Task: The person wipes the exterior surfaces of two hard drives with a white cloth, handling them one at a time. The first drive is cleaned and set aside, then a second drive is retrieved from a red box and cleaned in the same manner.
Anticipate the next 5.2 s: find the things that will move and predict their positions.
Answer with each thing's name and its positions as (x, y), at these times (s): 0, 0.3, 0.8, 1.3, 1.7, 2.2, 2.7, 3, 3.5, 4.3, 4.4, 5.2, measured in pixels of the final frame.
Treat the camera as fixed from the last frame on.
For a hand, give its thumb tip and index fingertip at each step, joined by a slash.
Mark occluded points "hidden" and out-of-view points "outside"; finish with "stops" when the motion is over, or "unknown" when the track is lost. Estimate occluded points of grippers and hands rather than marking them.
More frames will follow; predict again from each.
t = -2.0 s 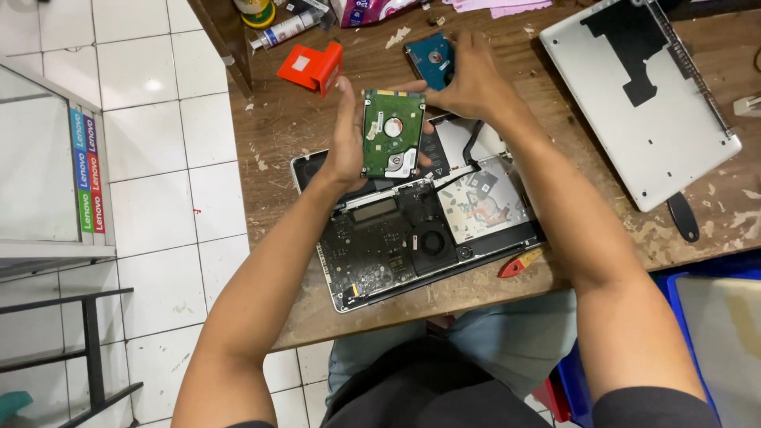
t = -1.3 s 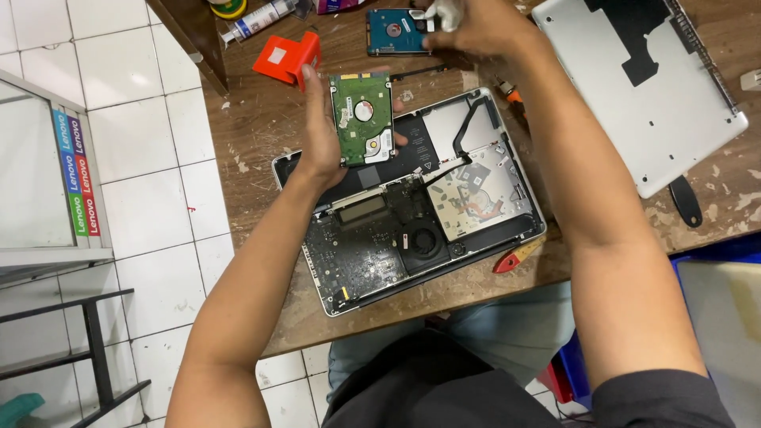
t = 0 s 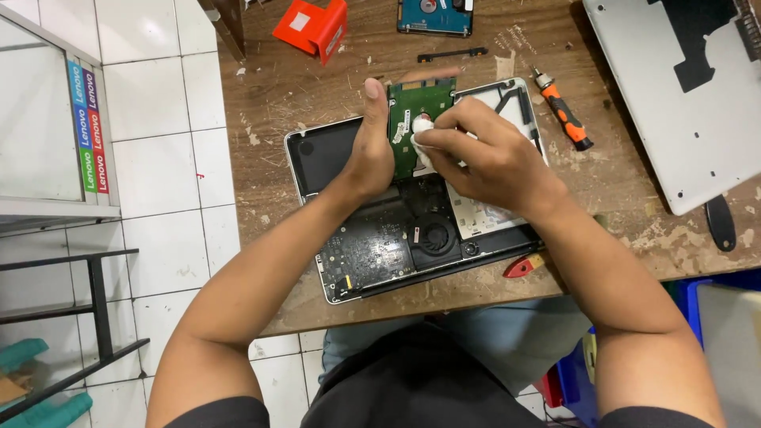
silver hard drive with green circuit board: (421, 125) (421, 126) (432, 138) (411, 113) (429, 120) (432, 122) (435, 126) (431, 126) (441, 130) (433, 133) (434, 134) (460, 92)
white cloth: (423, 137) (424, 146) (428, 146) (510, 104) (483, 118) stops
left hand: (369, 84)/(447, 91) (365, 81)/(438, 93) (390, 101)/(465, 108) (418, 80)/(440, 87) (441, 106)/(443, 76) (453, 132)/(447, 64) (438, 105)/(448, 77) (440, 112)/(442, 74) (461, 170)/(448, 71) (441, 150)/(395, 84) (436, 149)/(392, 85) (435, 116)/(414, 118)
right hand: (428, 137)/(427, 135) (424, 148)/(422, 144) (429, 132)/(430, 133) (496, 96)/(497, 88) (481, 98)/(497, 84) (482, 93)/(505, 91) (483, 91)/(502, 91) (477, 104)/(476, 82) (471, 123)/(476, 114) (506, 171)/(506, 147) (505, 170)/(507, 148) (525, 96)/(537, 76)

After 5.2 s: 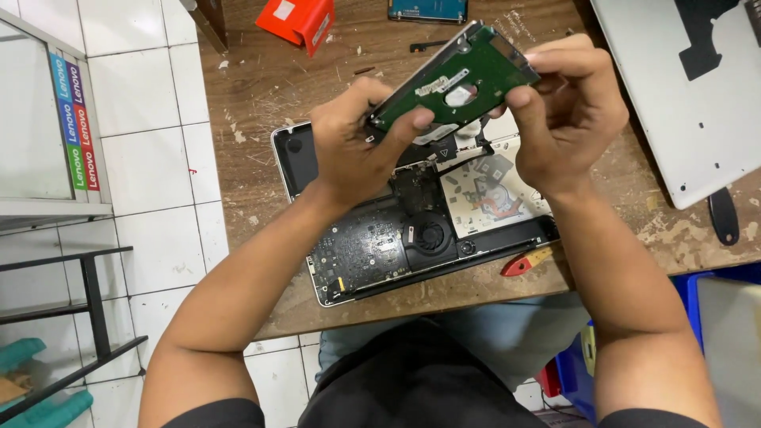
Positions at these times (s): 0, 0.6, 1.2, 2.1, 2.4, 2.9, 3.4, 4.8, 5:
silver hard drive with green circuit board: (452, 88) (379, 91) (399, 101) (428, 138) (428, 137) (416, 128) (430, 146) (416, 128) (415, 125)
white cloth: (471, 128) (471, 128) (484, 121) (440, 118) (449, 110) (464, 100) (455, 120) (433, 125) (446, 104)
left hand: (425, 114)/(403, 116) (330, 47)/(390, 15) (357, 50)/(415, 21) (404, 82)/(452, 66) (401, 87)/(448, 67) (396, 87)/(447, 65) (395, 91)/(449, 61) (387, 87)/(446, 60) (387, 90)/(442, 62)
right hand: (521, 91)/(533, 69) (469, 123)/(471, 77) (485, 132)/(471, 103) (435, 113)/(422, 115) (440, 110)/(426, 116) (456, 95)/(446, 100) (448, 112)/(449, 104) (445, 116)/(426, 122) (460, 105)/(443, 107)

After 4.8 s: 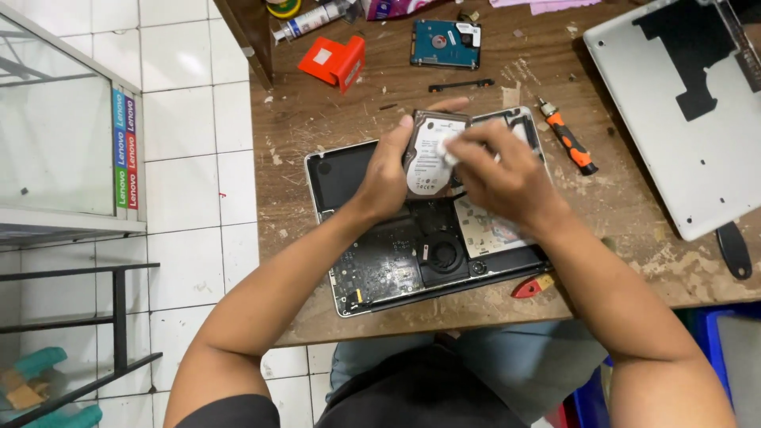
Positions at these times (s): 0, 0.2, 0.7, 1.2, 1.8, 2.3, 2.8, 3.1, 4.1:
silver hard drive with green circuit board: (435, 155) (435, 153) (441, 161) (444, 164) (432, 157) (413, 146) (408, 141) (413, 142) (436, 162)
white cloth: (451, 147) (464, 130) (436, 165) (424, 181) (418, 200) (420, 196) (436, 184) (449, 168) (443, 171)
left hand: (412, 120)/(462, 99) (412, 122)/(459, 101) (424, 127)/(474, 111) (426, 139)/(475, 126) (404, 129)/(450, 111) (383, 121)/(426, 105) (372, 108)/(422, 91) (375, 107)/(429, 92) (410, 128)/(457, 124)
right hand: (461, 147)/(444, 151) (475, 138)/(460, 139) (451, 155)/(437, 157) (437, 173)/(424, 176) (428, 196)/(419, 202) (429, 199)/(420, 192) (447, 184)/(443, 177) (456, 175)/(454, 165) (447, 182)/(443, 174)

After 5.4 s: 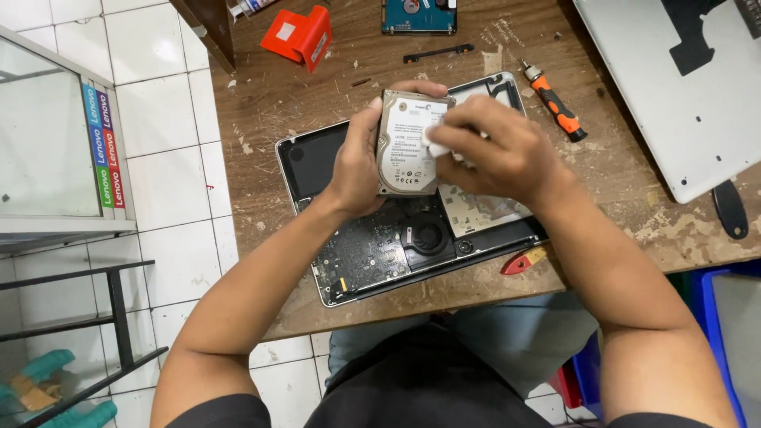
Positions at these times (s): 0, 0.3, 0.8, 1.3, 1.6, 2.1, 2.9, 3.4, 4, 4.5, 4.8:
silver hard drive with green circuit board: (411, 143) (412, 143) (421, 153) (425, 156) (420, 149) (421, 153) (400, 127) (397, 126) (422, 147) (412, 135) (413, 138)
white cloth: (435, 139) (435, 135) (428, 129) (435, 124) (444, 111) (437, 121) (422, 145) (422, 159) (410, 154) (421, 155) (429, 148)
left hand: (381, 100)/(436, 94) (384, 100)/(441, 97) (413, 104)/(464, 111) (405, 129)/(449, 117) (404, 120)/(455, 105) (397, 112)/(446, 110) (363, 88)/(424, 61) (356, 83)/(419, 61) (397, 107)/(453, 92) (381, 101)/(441, 79) (381, 96)/(442, 77)
right hand: (437, 152)/(441, 136) (437, 142)/(436, 133) (431, 133)/(421, 128) (437, 128)/(427, 121) (442, 121)/(435, 116) (443, 124)/(444, 109) (431, 141)/(428, 133) (426, 163)/(426, 156) (415, 162)/(404, 152) (417, 171)/(416, 153) (418, 167)/(422, 147)

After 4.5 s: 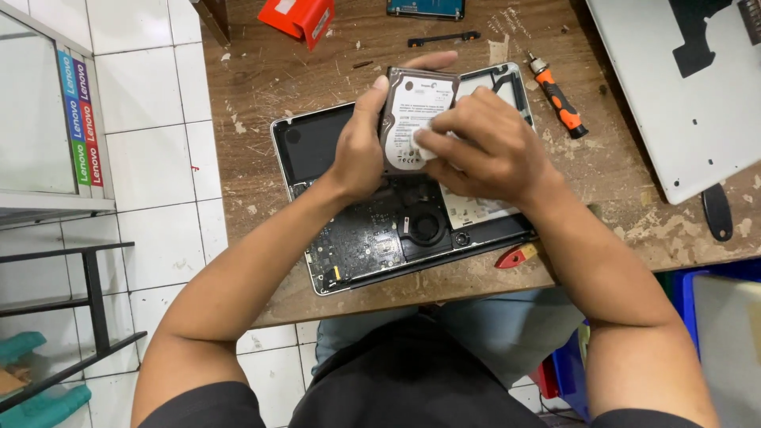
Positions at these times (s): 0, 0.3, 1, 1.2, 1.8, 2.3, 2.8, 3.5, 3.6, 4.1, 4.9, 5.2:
silver hard drive with green circuit board: (417, 121) (419, 124) (428, 143) (424, 136) (400, 108) (410, 129) (413, 141) (423, 138) (426, 130) (425, 133) (421, 126) (408, 110)
white cloth: (424, 143) (433, 136) (442, 117) (453, 112) (431, 139) (458, 126) (469, 118) (544, 68) (537, 87) (447, 144) (496, 66) (507, 67)
left hand: (388, 83)/(450, 65) (388, 78)/(452, 63) (414, 100)/(452, 121) (407, 93)/(458, 98) (352, 59)/(426, 41) (429, 110)/(424, 95) (433, 124)/(434, 104) (447, 149)/(444, 104) (445, 150)/(447, 97) (414, 131)/(425, 130) (437, 137)/(428, 117) (419, 99)/(408, 28)
right hand: (419, 159)/(420, 141) (421, 156)/(425, 135) (440, 125)/(440, 110) (443, 125)/(448, 108) (430, 149)/(440, 139) (462, 126)/(449, 123) (467, 114)/(460, 113) (533, 60)/(539, 51) (525, 80)/(530, 70) (450, 136)/(438, 134) (486, 59)/(492, 55) (500, 58)/(505, 51)

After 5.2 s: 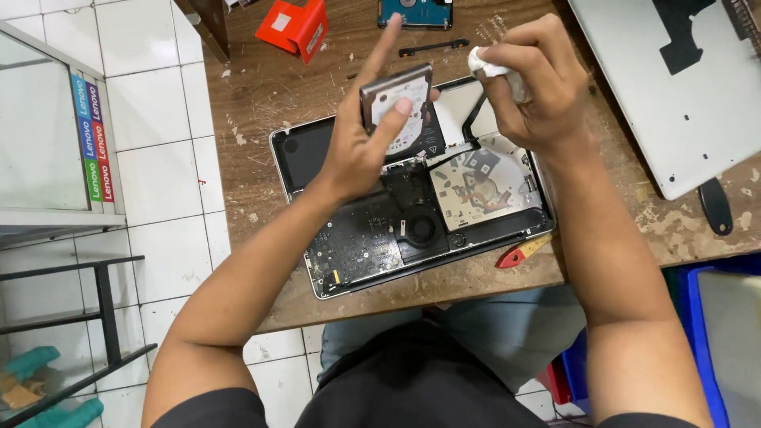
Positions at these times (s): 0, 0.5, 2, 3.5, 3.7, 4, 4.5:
silver hard drive with green circuit board: (398, 112) (385, 140) (376, 126) (374, 109) (369, 102) (366, 96) (395, 120)
white cloth: (493, 68) (453, 110) (398, 203) (405, 153) (416, 133) (442, 132) (416, 141)
left hand: (409, 101)/(395, 34) (374, 77)/(432, 103) (361, 62)/(395, 98) (338, 75)/(382, 69) (323, 65)/(370, 58) (320, 61)/(379, 55) (362, 83)/(412, 74)
right hand: (487, 59)/(491, 52) (450, 105)/(447, 101) (400, 200)/(392, 193) (412, 149)/(399, 145) (424, 128)/(417, 127) (446, 123)/(435, 124) (424, 134)/(413, 132)

